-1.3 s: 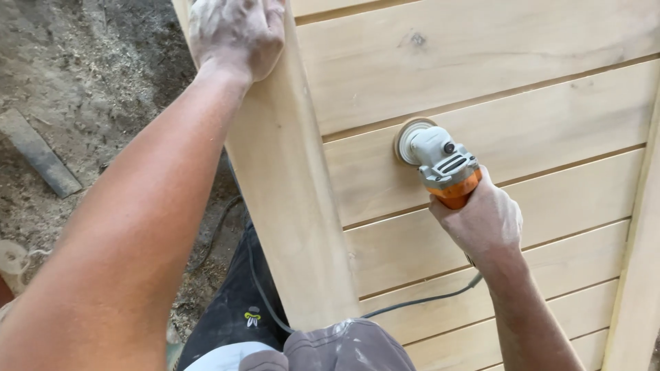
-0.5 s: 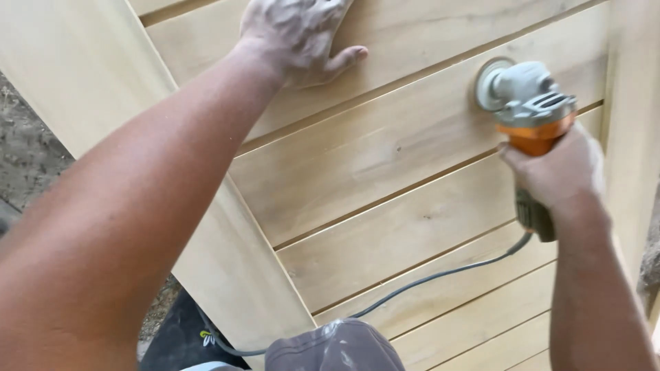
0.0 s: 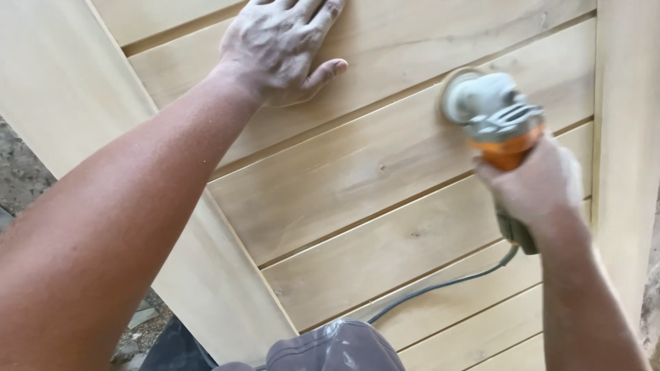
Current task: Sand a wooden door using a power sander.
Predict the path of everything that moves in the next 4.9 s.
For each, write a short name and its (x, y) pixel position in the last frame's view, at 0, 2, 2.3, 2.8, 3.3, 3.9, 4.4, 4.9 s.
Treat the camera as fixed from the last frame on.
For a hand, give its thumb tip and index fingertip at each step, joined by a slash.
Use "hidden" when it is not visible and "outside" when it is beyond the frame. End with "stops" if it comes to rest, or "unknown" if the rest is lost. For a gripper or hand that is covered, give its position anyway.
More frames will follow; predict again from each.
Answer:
orange and grey corded power sander: (503, 136) (534, 155) (432, 191) (308, 260) (446, 172) (554, 120) (341, 153) (301, 167)
left hand: (344, 62)/outside (331, 42)/outside (326, 42)/outside (320, 33)/outside (323, 25)/outside (336, 36)/outside outside (295, 237)/(293, 237)
right hand: (477, 162)/(507, 140) (504, 180)/(530, 169) (416, 220)/(446, 191) (322, 281)/(330, 241) (432, 202)/(457, 164) (520, 140)/(544, 132) (328, 185)/(362, 160) (286, 198)/(328, 173)

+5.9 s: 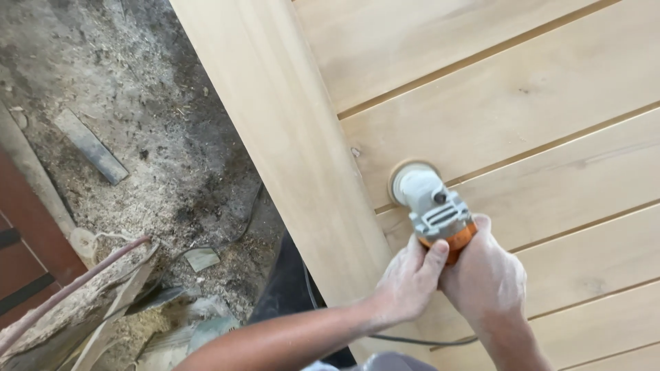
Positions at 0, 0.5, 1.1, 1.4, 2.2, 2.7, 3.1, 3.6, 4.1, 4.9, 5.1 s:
orange and grey corded power sander: (441, 222) (465, 234) (512, 203) (422, 218) (547, 177) (606, 156) outside outside outside outside outside
left hand: (442, 236)/(435, 232) (472, 253)/(458, 244) (522, 226)/(498, 220) (428, 240)/(433, 221) (462, 174)/(450, 144) (546, 57)/(569, 2) (584, 43)/outside (593, 39)/outside (593, 30)/outside (588, 23)/outside (600, 20)/outside
right hand: (426, 245)/(465, 230) (459, 255)/(489, 235) (501, 229)/(534, 217) (421, 249)/(452, 223) (518, 202)/(565, 182) (575, 178)/(618, 163) (627, 157)/outside outside outside (628, 179)/outside (633, 154)/outside

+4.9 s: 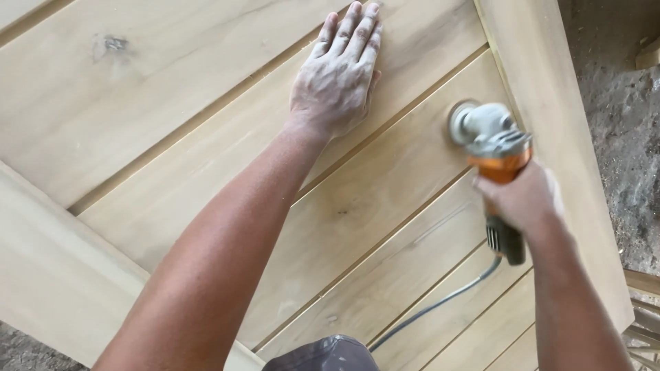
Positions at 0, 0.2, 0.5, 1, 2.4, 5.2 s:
orange and grey corded power sander: (498, 160) (494, 136) (394, 193) (323, 221) (360, 223) (329, 299)
left hand: (377, 70)/(374, 19) (384, 67)/(375, 16) (365, 48)/outside (197, 116)/(212, 72) (177, 98)/(183, 52) (84, 143)/(91, 141)
right hand: (471, 185)/(499, 168) (466, 163)/(495, 148) (383, 225)/(407, 188) (329, 255)/(346, 211) (352, 260)/(378, 223) (317, 335)/(351, 303)

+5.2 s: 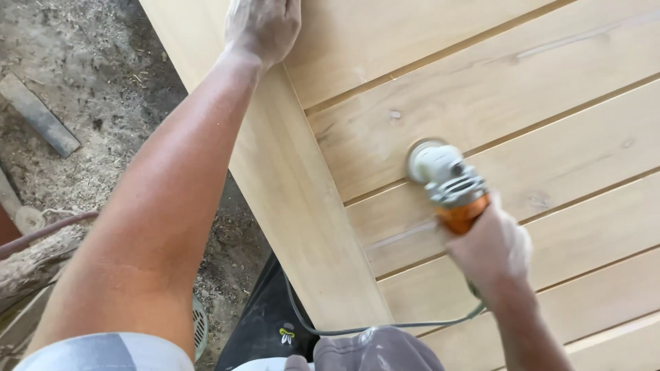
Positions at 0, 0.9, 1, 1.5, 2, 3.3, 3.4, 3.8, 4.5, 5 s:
orange and grey corded power sander: (456, 194) (389, 182) (399, 175) (399, 172) (533, 135) (642, 111) (613, 115) (599, 119) (653, 100) (637, 124)
left hand: outside (307, 2)/outside (307, 1)/outside outside (434, 39)/outside outside outside outside stops
right hand: (436, 221)/(475, 204) (389, 213)/(414, 184) (397, 206)/(425, 179) (397, 202)/(424, 173) (505, 162)/(542, 143) (602, 134)/(640, 130) (581, 142)/(619, 133) (570, 144)/(610, 122) (617, 126)/(657, 118) (598, 147)/(637, 136)

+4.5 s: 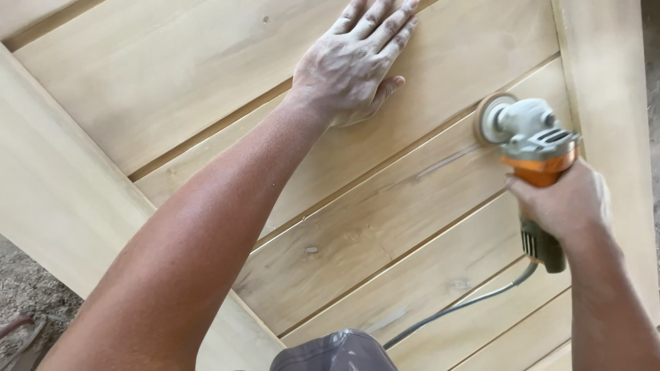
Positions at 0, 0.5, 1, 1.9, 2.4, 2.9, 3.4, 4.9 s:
orange and grey corded power sander: (536, 157) (524, 184) (516, 160) (557, 170) (580, 154) (572, 208) (417, 266) (346, 272)
left hand: (403, 76)/(410, 15) (404, 77)/(415, 17) (401, 71)/(414, 13) (410, 69)/(427, 11) (410, 70)/(430, 13) (408, 69)/(425, 14) (401, 64)/(419, 8) (179, 182)/(171, 122)
right hand: (509, 184)/(544, 172) (494, 210)/(528, 193) (485, 190)/(524, 174) (524, 188)/(552, 185) (548, 173)/(578, 172) (541, 222)/(561, 220) (412, 293)/(435, 256) (349, 308)/(364, 267)

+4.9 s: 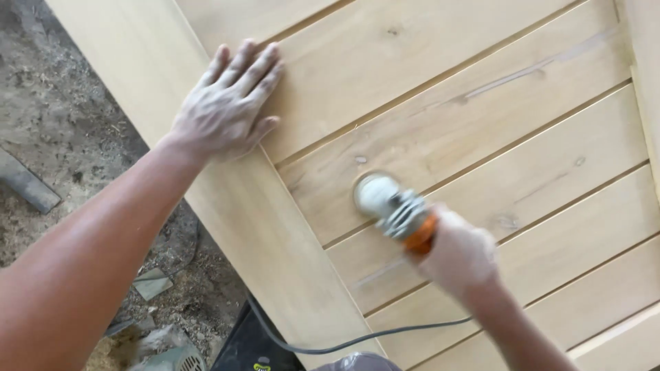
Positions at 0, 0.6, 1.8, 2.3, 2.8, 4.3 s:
orange and grey corded power sander: (406, 218) (368, 242) (378, 284) (414, 241) (432, 250) (648, 133)
left hand: (275, 115)/(276, 61) (207, 48)/(161, 20) (224, 85)/(227, 95) (232, 75)/(228, 83) (186, 70)/(178, 68) (242, 42)/outside
right hand: (406, 251)/(423, 216) (372, 268)/(393, 235) (370, 318)/(393, 287) (405, 270)/(434, 244) (426, 275)/(458, 248) (618, 149)/(642, 143)

